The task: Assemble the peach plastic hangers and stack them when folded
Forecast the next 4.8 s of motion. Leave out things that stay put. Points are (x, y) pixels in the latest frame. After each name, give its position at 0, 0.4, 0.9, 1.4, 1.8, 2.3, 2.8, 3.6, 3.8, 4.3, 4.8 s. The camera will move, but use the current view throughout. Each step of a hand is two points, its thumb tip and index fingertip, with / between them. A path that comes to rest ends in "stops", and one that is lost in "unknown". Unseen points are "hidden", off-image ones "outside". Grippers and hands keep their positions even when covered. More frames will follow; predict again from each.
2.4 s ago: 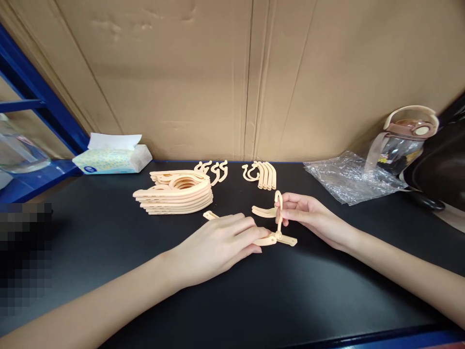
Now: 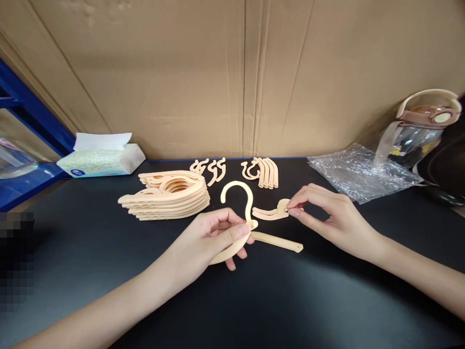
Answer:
peach folding hanger with hook: (241, 236) (236, 235) (232, 239) (231, 245) (232, 244) (231, 248) (232, 252) (234, 253) (236, 252) (233, 251) (234, 256)
peach curved hanger arm: (276, 240) (269, 237) (268, 244) (273, 252) (276, 250) (277, 242) (277, 243) (277, 254) (277, 255) (279, 245) (279, 247)
left hand: (257, 224)/(248, 240) (253, 221)/(244, 231) (247, 222)/(246, 227) (250, 223)/(245, 234) (250, 223)/(248, 233) (252, 226)/(258, 235) (254, 234)/(255, 244) (259, 236)/(247, 249) (258, 230)/(243, 248) (255, 230)/(259, 241) (258, 241)/(258, 253)
right hand: (293, 212)/(288, 213) (284, 244)/(272, 237) (291, 228)/(289, 240) (284, 242)/(301, 252) (284, 249)/(294, 249) (282, 248)/(303, 246) (280, 248)/(305, 247) (279, 257)/(309, 259) (278, 256)/(309, 259) (281, 248)/(303, 247) (283, 250)/(301, 245)

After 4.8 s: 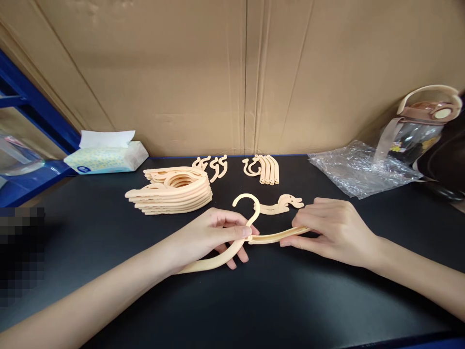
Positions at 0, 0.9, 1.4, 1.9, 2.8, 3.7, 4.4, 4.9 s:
peach folding hanger with hook: (237, 245) (241, 243) (247, 242) (251, 241) (256, 238) (281, 250) (291, 250) (290, 245)
peach curved hanger arm: (279, 236) (278, 248) (279, 249) (283, 249) (280, 224) (286, 207) (277, 219) (283, 217)
left hand: (260, 231)/(259, 243) (260, 231)/(262, 240) (259, 236)/(261, 254) (260, 251)/(241, 262) (259, 249)/(239, 258) (262, 273)/(262, 256) (259, 264)/(264, 257) (254, 251)/(251, 251)
right hand: (284, 240)/(301, 236) (279, 248)/(310, 253) (281, 251)/(316, 248) (286, 246)/(321, 246) (293, 232)/(280, 219) (286, 228)/(289, 228) (292, 219)/(287, 232) (290, 201)/(286, 198)

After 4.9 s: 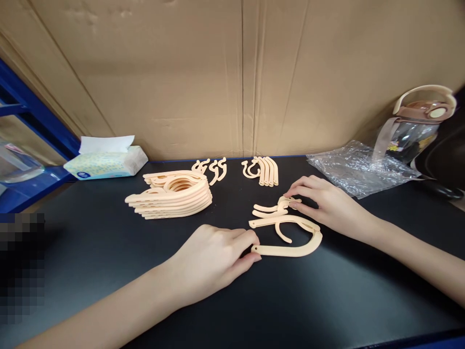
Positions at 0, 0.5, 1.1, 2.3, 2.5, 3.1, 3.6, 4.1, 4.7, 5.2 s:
peach folding hanger with hook: (291, 247) (289, 244) (290, 244) (278, 245) (280, 246) (281, 244) (280, 242) (281, 246) stops
peach curved hanger arm: (283, 219) (282, 218) (283, 218) (280, 218) (278, 219) (276, 217) (277, 214) (280, 209) stops
small notched peach hanger end piece: (276, 207) (279, 205) (286, 181) (280, 285) (270, 276) (251, 239) (251, 243) (255, 245) (251, 249) (252, 252)
left hand: (255, 254)/(252, 254) (253, 250)/(251, 250) (255, 253)/(255, 249) (265, 281)/(263, 282) (265, 268)/(255, 273) (256, 242)/(244, 249) (257, 249)/(243, 255) (256, 249)/(243, 263) (260, 260)/(242, 263) (263, 268)/(243, 264)
right hand: (290, 202)/(287, 200) (296, 203)/(301, 205) (298, 199)/(301, 206) (285, 279)/(289, 276) (285, 251)/(286, 251) (286, 249)/(287, 254) (291, 245)/(289, 253) (292, 250)/(289, 257) (294, 248)/(293, 257) (284, 252)/(290, 257)

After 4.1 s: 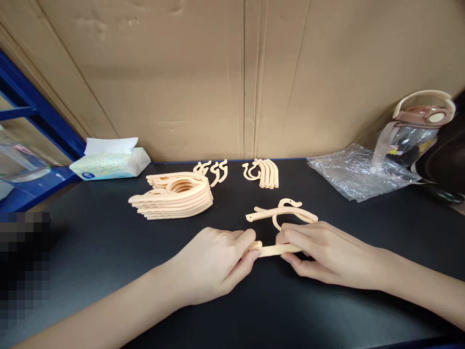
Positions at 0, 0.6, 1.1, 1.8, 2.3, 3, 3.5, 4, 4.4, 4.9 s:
small notched peach hanger end piece: (254, 246) (250, 250) (251, 253) (251, 251) (251, 251) (251, 256) (248, 255) (251, 260) stops
left hand: (255, 251)/(242, 263) (258, 261)/(241, 263) (262, 269)/(242, 265) (261, 263)/(241, 260) (259, 263)/(240, 261) (261, 269)/(240, 268) (261, 266)/(237, 262) (259, 269)/(241, 271) stops
right hand: (290, 252)/(286, 258) (292, 250)/(290, 259) (282, 254)/(287, 259) (282, 251)/(289, 258) (282, 252)/(287, 258) (282, 256)/(279, 257) (283, 255)/(272, 251) (282, 259)/(271, 255) stops

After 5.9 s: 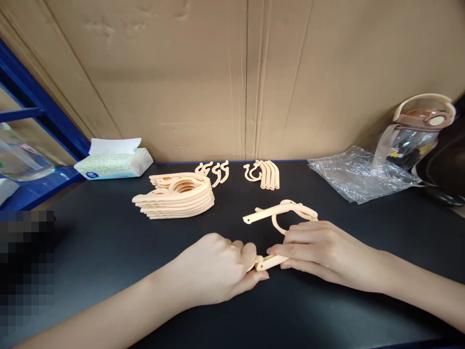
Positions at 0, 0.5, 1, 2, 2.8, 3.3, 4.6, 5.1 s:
peach folding hanger with hook: (276, 258) (276, 258) (276, 256) (278, 257) (282, 258) (287, 267) (288, 255) (288, 257)
peach curved hanger arm: (276, 210) (276, 212) (278, 213) (279, 217) (271, 222) (274, 226) (278, 199) (273, 210)
small notched peach hanger end piece: (255, 261) (255, 264) (254, 261) hidden (249, 271) (250, 280) (272, 248) (268, 245)
left hand: (258, 273)/(239, 268) (259, 273)/(237, 268) (259, 268)/(237, 264) (258, 270)/(239, 266) (260, 275)/(239, 275) (255, 300)/(243, 287) (267, 285)/(252, 278) (257, 265)/(263, 269)
right hand: (284, 262)/(269, 256) (284, 264)/(270, 262) (283, 264)/(267, 262) (282, 268)/(274, 271) (287, 248)/(281, 242) (285, 236)/(285, 243) (291, 217)/(275, 210) (289, 225)/(271, 221)

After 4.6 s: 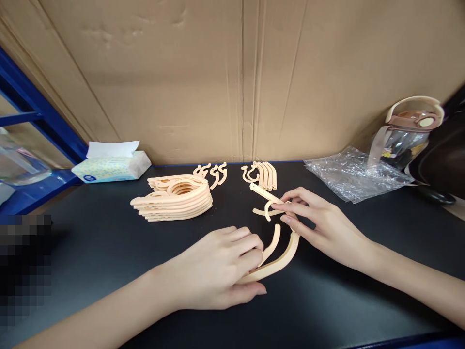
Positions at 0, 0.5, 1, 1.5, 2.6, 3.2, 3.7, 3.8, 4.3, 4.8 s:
peach folding hanger with hook: (285, 254) (285, 256) (280, 259) (276, 266) (247, 246) (247, 245) (247, 245) (247, 247) (247, 253) (258, 257)
peach curved hanger arm: (275, 200) (270, 211) (265, 225) (275, 238) (248, 255) (250, 255) (250, 255) (251, 260) (255, 269) (269, 260)
small notched peach hanger end piece: (270, 248) (265, 245) (261, 242) (257, 239) (255, 226) (255, 227) (255, 226) (255, 226) (254, 225) (259, 219)
left hand: (265, 285)/(250, 278) (255, 265)/(260, 269) (250, 255)/(265, 254) (244, 244)/(266, 250) (241, 233)/(255, 235) (237, 232)/(250, 239) (235, 232)/(250, 239) (235, 232)/(249, 239) (236, 231)/(246, 240) (262, 268)/(266, 255)
right hand: (287, 217)/(272, 211) (285, 225)/(269, 222) (283, 239)/(264, 235) (282, 242)/(275, 245) (281, 246)/(263, 236) (283, 252)/(278, 256) (280, 241)/(270, 238) (281, 244)/(274, 246) (283, 225)/(271, 222) (284, 226)/(265, 212)

